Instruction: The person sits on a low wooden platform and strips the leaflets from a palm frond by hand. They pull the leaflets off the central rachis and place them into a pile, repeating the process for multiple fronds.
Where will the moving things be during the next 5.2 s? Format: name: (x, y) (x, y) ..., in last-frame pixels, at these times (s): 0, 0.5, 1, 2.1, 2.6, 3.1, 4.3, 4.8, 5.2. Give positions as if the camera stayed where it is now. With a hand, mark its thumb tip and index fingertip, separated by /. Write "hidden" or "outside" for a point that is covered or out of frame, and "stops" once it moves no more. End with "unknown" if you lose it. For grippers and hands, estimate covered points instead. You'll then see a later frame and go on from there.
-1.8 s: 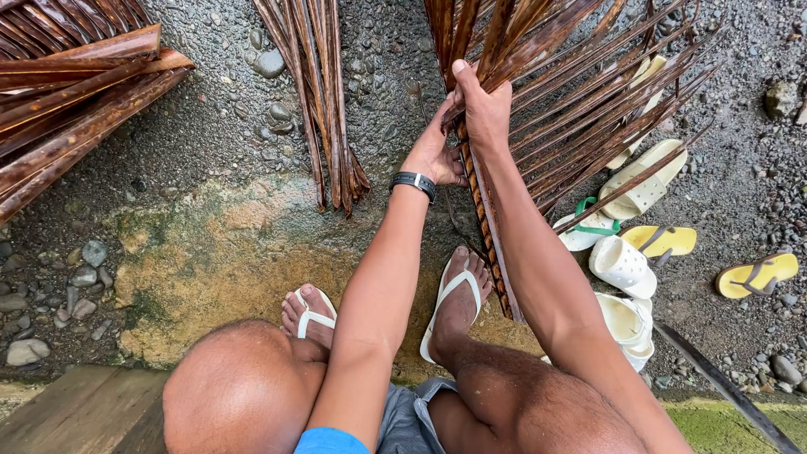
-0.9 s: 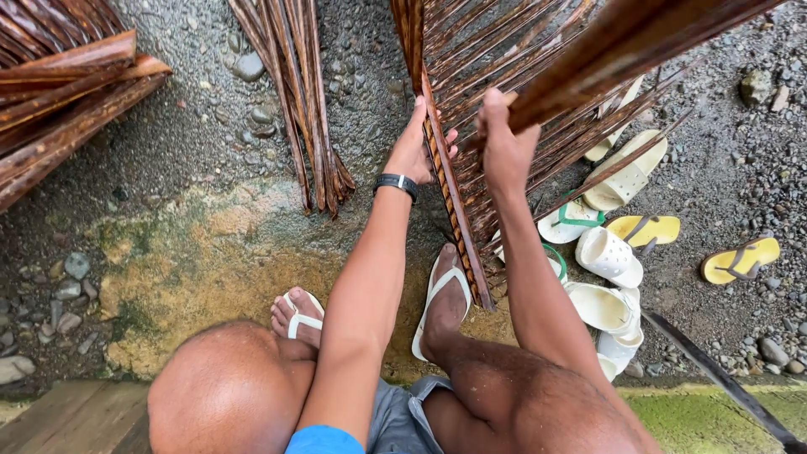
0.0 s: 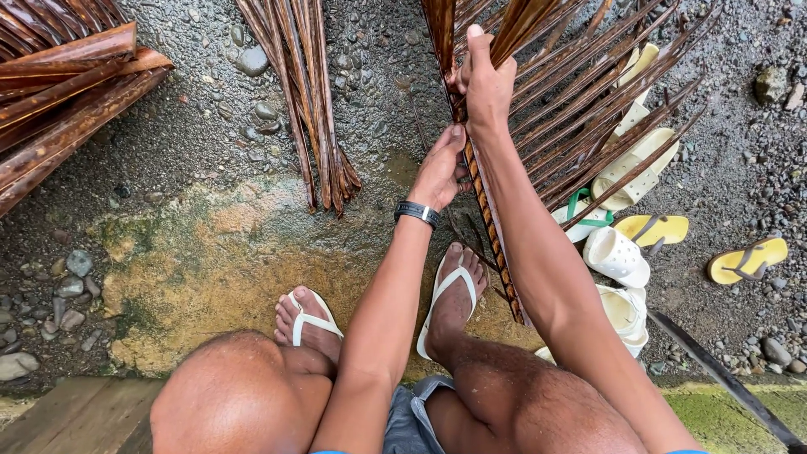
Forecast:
brown palm frond: (536, 107) (543, 106) (534, 110) (554, 118) (513, 77) (498, 81) (524, 95) (528, 96) (555, 106)
handful of brown leaflets: (523, 25) (554, 28) (609, 18) (642, 39) (716, 168) (619, 24) hidden hidden hidden
left hand: (464, 129)/(459, 120) (472, 151)/(469, 123) (476, 157)/(474, 132) (482, 101)/(483, 116) (449, 76)/(443, 101) (437, 103)/(441, 95) (475, 154)/(455, 144) (475, 163)/(456, 149) (480, 172)/(465, 152)
right hand: (475, 33)/(468, 74) (483, 59)/(473, 99) (498, 72)/(472, 109) (508, 95)/(487, 136) (531, 168)/(512, 213) (503, 66)/(508, 68) (329, 141)/(332, 128) (317, 165)/(320, 142) (457, 102)/(487, 86)

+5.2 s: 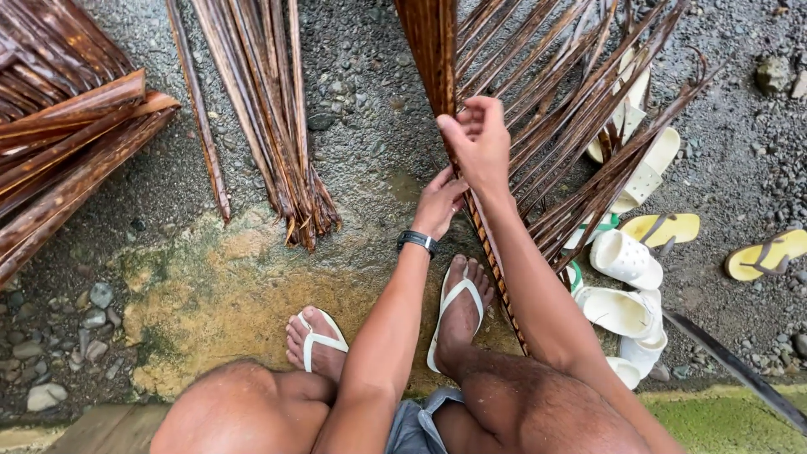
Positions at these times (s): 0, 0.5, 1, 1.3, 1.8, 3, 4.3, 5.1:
brown palm frond: (536, 113) (521, 127) (521, 130) (522, 125) (522, 136) (479, 132) (615, 192) (633, 228)
left hand: (472, 182)/(457, 163) (465, 179)/(453, 167) (446, 168)/(449, 170) (428, 128)/(442, 131) (481, 152)/(491, 146) (415, 161)/(418, 162) outside outside
right hand: (438, 119)/(466, 101) (455, 124)/(454, 124) (476, 93)/(474, 131) (473, 99)/(469, 141) (491, 148)/(508, 103) (516, 402)/(522, 360) (642, 419)/(634, 376) (661, 449)/(664, 395)

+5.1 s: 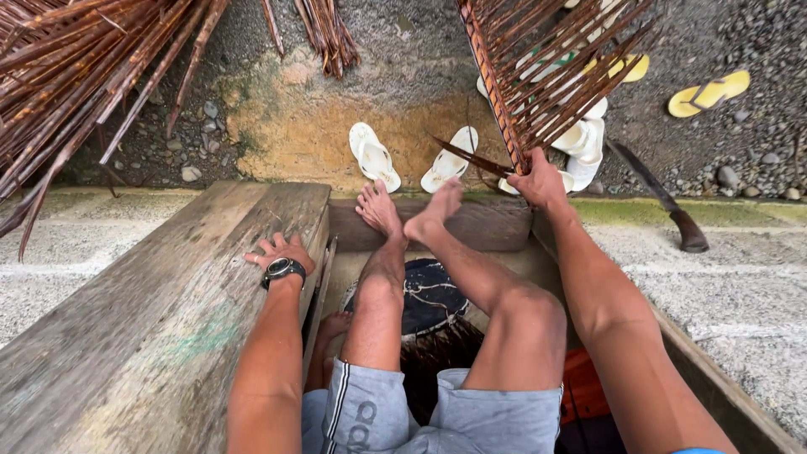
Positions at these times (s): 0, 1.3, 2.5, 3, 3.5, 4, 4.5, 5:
brown palm frond: (536, 63) (496, 100) (509, 118) (509, 118) (509, 118) (509, 118) (502, 145) (501, 139)
large bundle of stripped leaflets: (325, 28) (325, 28) (459, 155) (481, 176) (498, 201) (522, 213) (503, 295) (517, 361)
left hand: (302, 255)/(295, 242) (301, 19)/(263, 35) (463, 181)/(465, 185) (464, 243)/(461, 236) (445, 204)/(436, 180) (483, 229)/(472, 216) (506, 239)/(500, 241) (501, 232)/(496, 237)
right hand: (508, 176)/(522, 157) (480, 219)/(492, 216) (455, 182)/(458, 170) (484, 217)/(486, 199) (522, 284)/(529, 271) (510, 290)/(518, 289) (469, 359)/(477, 359) (487, 342)/(489, 346)

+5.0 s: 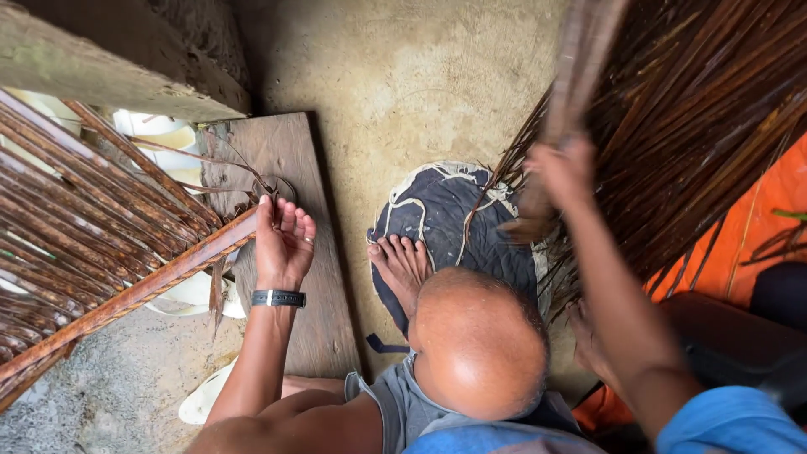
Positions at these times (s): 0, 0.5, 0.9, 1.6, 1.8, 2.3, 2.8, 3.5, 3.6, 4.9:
brown palm frond: (88, 246) (66, 277) (48, 291) (97, 329) (100, 313) (115, 333) (117, 346) (86, 394) (96, 404) (148, 387)
large bundle of stripped leaflets: (574, 82) (372, 63) (358, 51) (367, 93) stops
left hand: (264, 198)/(281, 202) (274, 239)/(291, 244) (282, 259)/(303, 260) (203, 321)/(218, 313) (169, 335)/(187, 325) (184, 339)/(196, 322) (121, 412)/(139, 385) (136, 436)/(173, 394) (143, 440)/(178, 398) outside/(164, 400)
right hand: (531, 150)/(543, 139) (354, 97)/(373, 85) (331, 114)/(376, 90) (248, 311)/(248, 287) (249, 309)/(216, 293) (168, 309)/(194, 295) (142, 364)/(140, 339) (123, 412)/(162, 399) (123, 409)/(166, 393) (153, 394)/(180, 403)

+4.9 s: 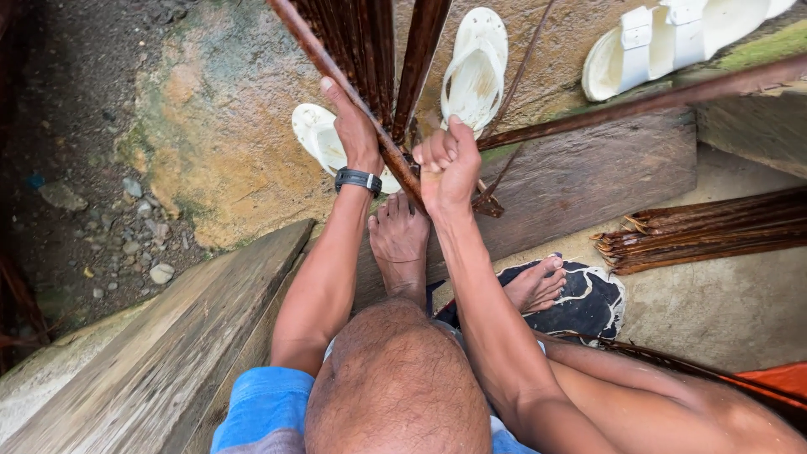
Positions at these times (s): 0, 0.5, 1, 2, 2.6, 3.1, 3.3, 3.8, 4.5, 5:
brown palm frond: (347, 57) (365, 58) (370, 64) (359, 57) (338, 12) (348, 55) (348, 42) (348, 48) (350, 65) (340, 69)
thin bunch of brown leaflets: (618, 111) (532, 69) (491, 59) (463, 60) (489, 33) (626, 77) (531, 45) (445, 49) (484, 67) (651, 89)
left hand: (326, 81)/(369, 96) (327, 80)/(357, 114) (333, 78)/(376, 98) (322, 88)/(365, 112) (322, 86)/(361, 112) (318, 80)/(343, 103) (325, 82)/(364, 105) (321, 83)/(349, 103) (274, 21)/(296, 61) (253, 12)/(290, 39)
right hand: (452, 122)/(454, 158) (455, 129)/(444, 113) (463, 93)/(451, 100) (421, 93)/(413, 108) (443, 93)/(415, 113) (534, 129)/(500, 160) (463, 84)/(449, 72) (421, 70)/(402, 94) (465, 109)/(439, 132) (576, 132)/(538, 163)

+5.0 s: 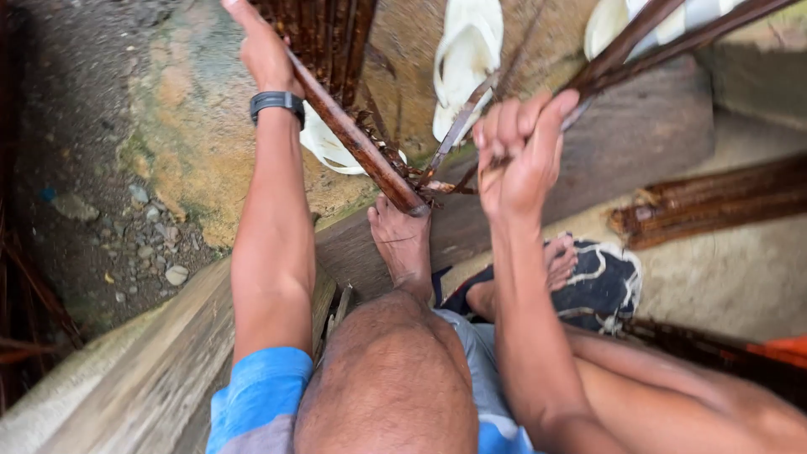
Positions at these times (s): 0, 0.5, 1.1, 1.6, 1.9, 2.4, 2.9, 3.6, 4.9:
brown palm frond: (322, 57) (335, 45) (323, 47) (306, 43) (319, 39) (323, 49) (317, 57) (300, 36) (297, 20)
thin bunch of brown leaflets: (643, 48) (428, 28) (403, 36) (506, 44) (506, 27) (406, 33) (439, 34) (519, 31) (447, 19)
left hand: (225, 2)/(268, 29) (248, 13)/(282, 48) (239, 8)/(280, 21) outside/(266, 8) (242, 10)/(286, 21) (245, 15)/(285, 53) (245, 22)/(286, 62) (222, 9)/(268, 13) (249, 21)/(285, 64)
right hand: (564, 102)/(527, 138) (368, 71)/(402, 92) (378, 72)/(373, 109) (479, 108)/(453, 139) (427, 56)/(439, 78) (348, 70)/(353, 86) (381, 67)/(397, 94) (421, 93)/(440, 124) (366, 75)/(386, 106)

